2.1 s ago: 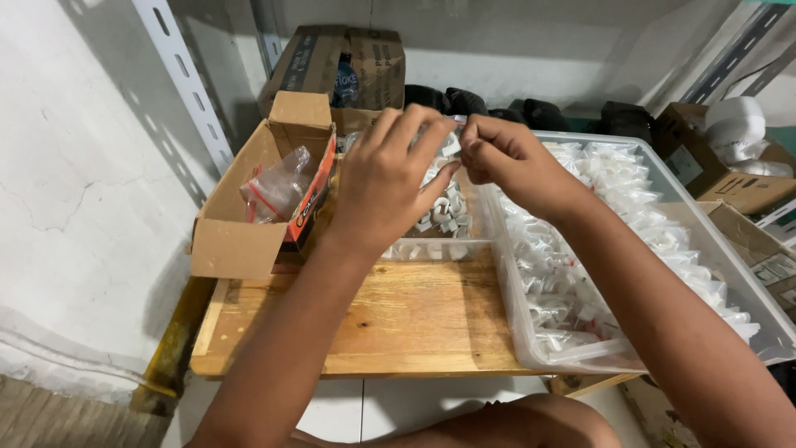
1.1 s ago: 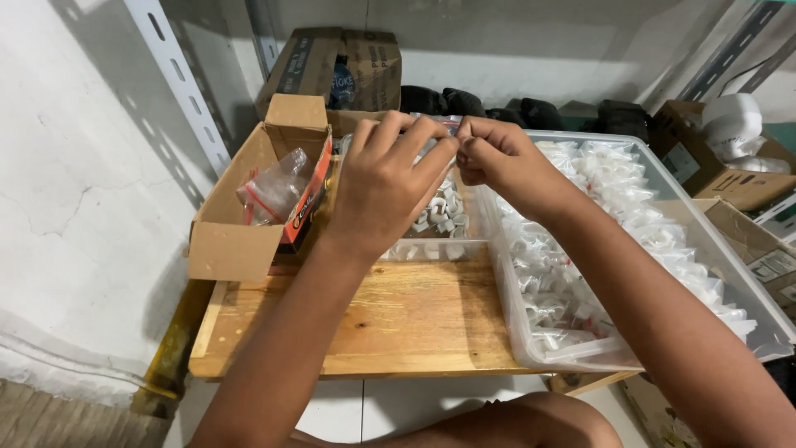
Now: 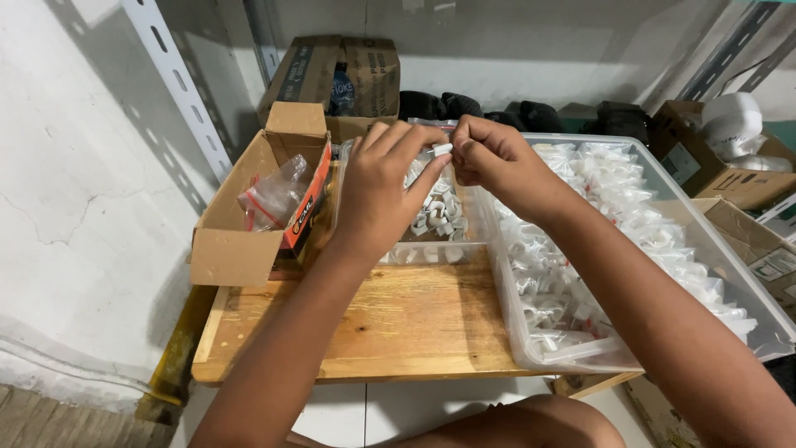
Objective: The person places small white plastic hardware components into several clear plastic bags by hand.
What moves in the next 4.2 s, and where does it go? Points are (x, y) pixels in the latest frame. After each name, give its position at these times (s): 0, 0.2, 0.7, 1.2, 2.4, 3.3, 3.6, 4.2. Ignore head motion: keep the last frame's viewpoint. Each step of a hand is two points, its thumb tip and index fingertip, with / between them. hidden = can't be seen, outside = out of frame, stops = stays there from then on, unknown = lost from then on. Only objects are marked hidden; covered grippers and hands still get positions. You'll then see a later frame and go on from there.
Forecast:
left hand: (445, 158)/(445, 143) (439, 144)/(440, 151) (439, 156)/(446, 140) (423, 146)/(421, 141) (440, 165)/(441, 138) (423, 138)/(415, 127) (439, 157)/(440, 138) (457, 164)/(437, 122)

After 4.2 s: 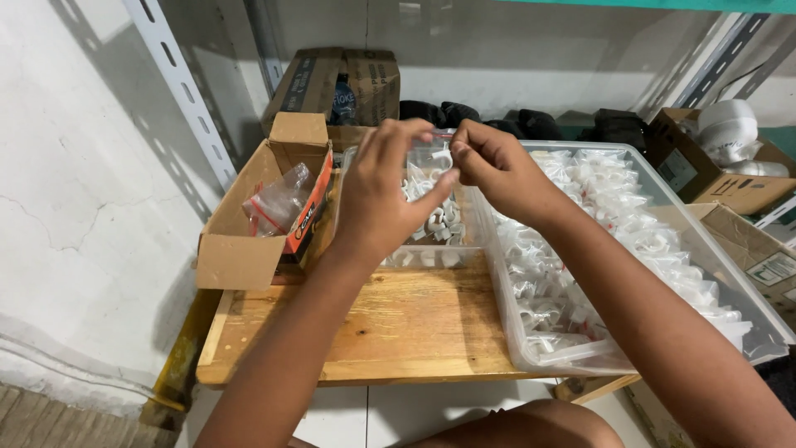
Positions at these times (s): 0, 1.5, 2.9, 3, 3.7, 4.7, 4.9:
small clear zip bag with red stripe: (430, 147) (429, 144) (442, 138) (443, 137) (430, 141) stops
white plastic cable clip: (442, 157) (438, 160) hidden hidden (439, 156) (420, 157) (419, 176)
left hand: (452, 173)/(431, 133) (443, 155)/(412, 126) (439, 166)/(449, 153) (438, 164)/(447, 153) (440, 163)/(446, 147) (433, 156)/(419, 138) (417, 150)/(414, 149)
right hand: (458, 147)/(457, 169) (454, 150)/(457, 171) (458, 154)/(459, 175) (458, 159)/(457, 180) (453, 145)/(456, 172) (437, 164)/(447, 183) (433, 166)/(445, 186)

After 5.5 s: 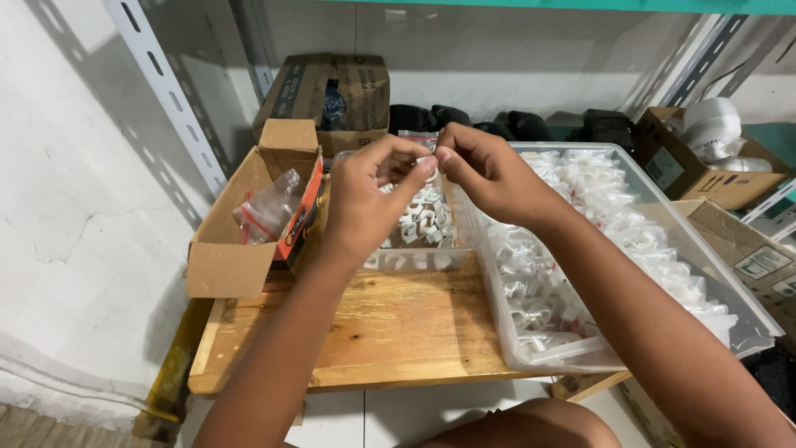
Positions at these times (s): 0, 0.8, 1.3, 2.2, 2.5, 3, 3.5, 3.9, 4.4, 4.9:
small clear zip bag with red stripe: (419, 141) (420, 143) (428, 146) (420, 147) (420, 154) (414, 147) (422, 144) (418, 145) (419, 161) (409, 147)
white plastic cable clip: (425, 163) (419, 174) (431, 158) (430, 161) (429, 160) (409, 163) (424, 162) (415, 173) (432, 153) (415, 175)
left hand: (433, 167)/(429, 157) (417, 157)/(423, 165) (441, 187)/(431, 154) (442, 178)/(441, 180) (429, 175)/(433, 140) (399, 148)/(398, 129) (435, 169)/(434, 150) (419, 158)/(421, 162) (442, 179)/(439, 133) (414, 158)/(418, 160)
right hand: (440, 153)/(446, 179) (430, 161)/(445, 180) (446, 145)/(453, 173) (444, 148)/(453, 170) (447, 146)/(449, 171) (427, 163)/(440, 182) (440, 152)/(445, 179) (430, 158)/(445, 177) (446, 152)/(454, 170) (426, 165)/(439, 189)

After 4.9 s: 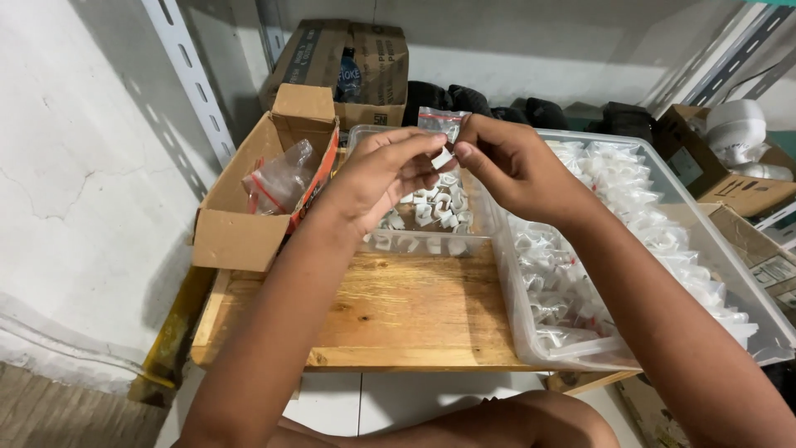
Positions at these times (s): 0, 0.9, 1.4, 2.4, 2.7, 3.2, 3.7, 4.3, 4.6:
white plastic cable clip: (442, 157) (447, 144) (459, 134) (459, 135) (452, 137) (468, 132) (458, 141) (466, 133) (453, 139)
left hand: (441, 138)/(444, 141) (450, 123)/(422, 109) (461, 148)/(453, 150) (458, 142)/(456, 139) (454, 129)/(449, 93) (454, 144)/(474, 151) (456, 132)/(434, 132) (464, 167)/(461, 143) (444, 136)/(439, 131)
right hand: (455, 146)/(465, 173) (469, 139)/(474, 166) (483, 127)/(485, 155) (479, 131)/(482, 159) (468, 143)/(476, 167) (493, 117)/(490, 144) (476, 134)/(479, 163) (488, 117)/(489, 144) (470, 138)/(479, 160)

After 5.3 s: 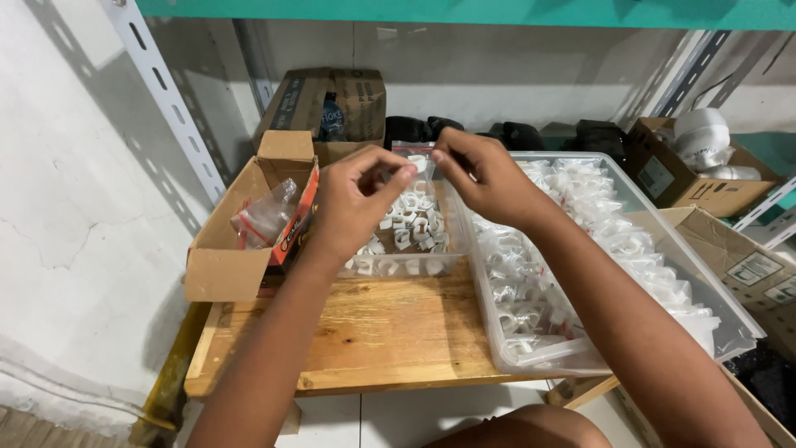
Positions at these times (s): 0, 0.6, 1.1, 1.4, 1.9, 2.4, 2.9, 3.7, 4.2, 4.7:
white plastic cable clip: (417, 163) (412, 166) (386, 169) (394, 170) (388, 195) hidden hidden (376, 176) (391, 185) (381, 172)
left hand: (409, 172)/(412, 168) (406, 176)/(412, 164) (379, 170)/(393, 163) (387, 166)/(389, 158) (389, 158)/(393, 189) (411, 171)/(410, 168) (399, 163)/(403, 162) (370, 148)/(384, 157) (388, 155)/(397, 165) (371, 145)/(384, 166)
right hand: (436, 154)/(443, 174) (437, 151)/(441, 177) (436, 153)/(445, 178) (441, 157)/(441, 169) (432, 174)/(425, 164) (426, 173)/(424, 161) (436, 159)/(432, 158) (425, 165)/(422, 160) (415, 180)/(415, 179) (410, 191)/(418, 193)

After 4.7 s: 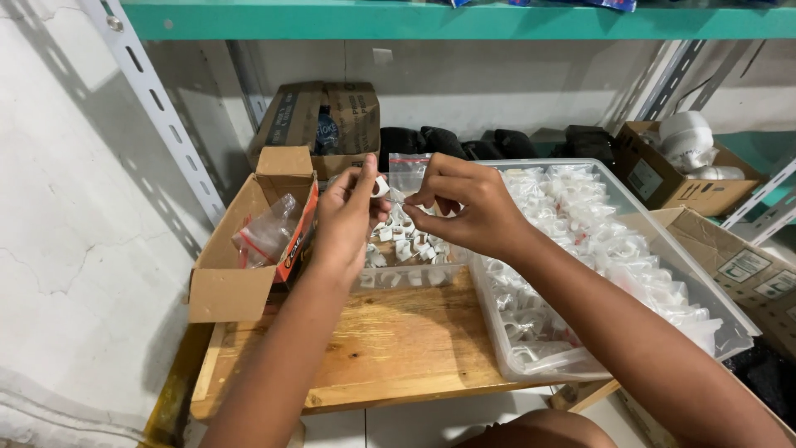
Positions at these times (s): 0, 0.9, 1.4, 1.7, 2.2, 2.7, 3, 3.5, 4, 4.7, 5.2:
white plastic cable clip: (379, 187) (391, 192) (385, 192) (398, 188) (393, 171) (408, 172) (409, 175) (409, 177) (407, 181) (412, 188) hidden
small metal nail: hidden hidden (399, 198) (404, 191) (414, 180) (423, 168) (422, 165) (422, 173) (422, 168) (419, 177) hidden
left hand: (369, 161)/(382, 181) (379, 168)/(391, 187) (373, 166)/(385, 185) (391, 168)/(395, 181) (398, 170)/(389, 154) (417, 182)/(396, 154) (416, 183)/(393, 155) (420, 184)/(399, 163) (406, 177)/(390, 157) (425, 193)/(406, 174) (386, 194)/(379, 170)
right hand: (409, 207)/(418, 208) (410, 193)/(423, 199) (406, 201)/(419, 208) (410, 191)/(425, 198) (409, 191)/(411, 185) (433, 161)/(434, 169) (431, 163)/(434, 175) (431, 165)/(426, 186) (423, 169)/(424, 176) (422, 169)/(423, 178) (422, 195)/(424, 191)

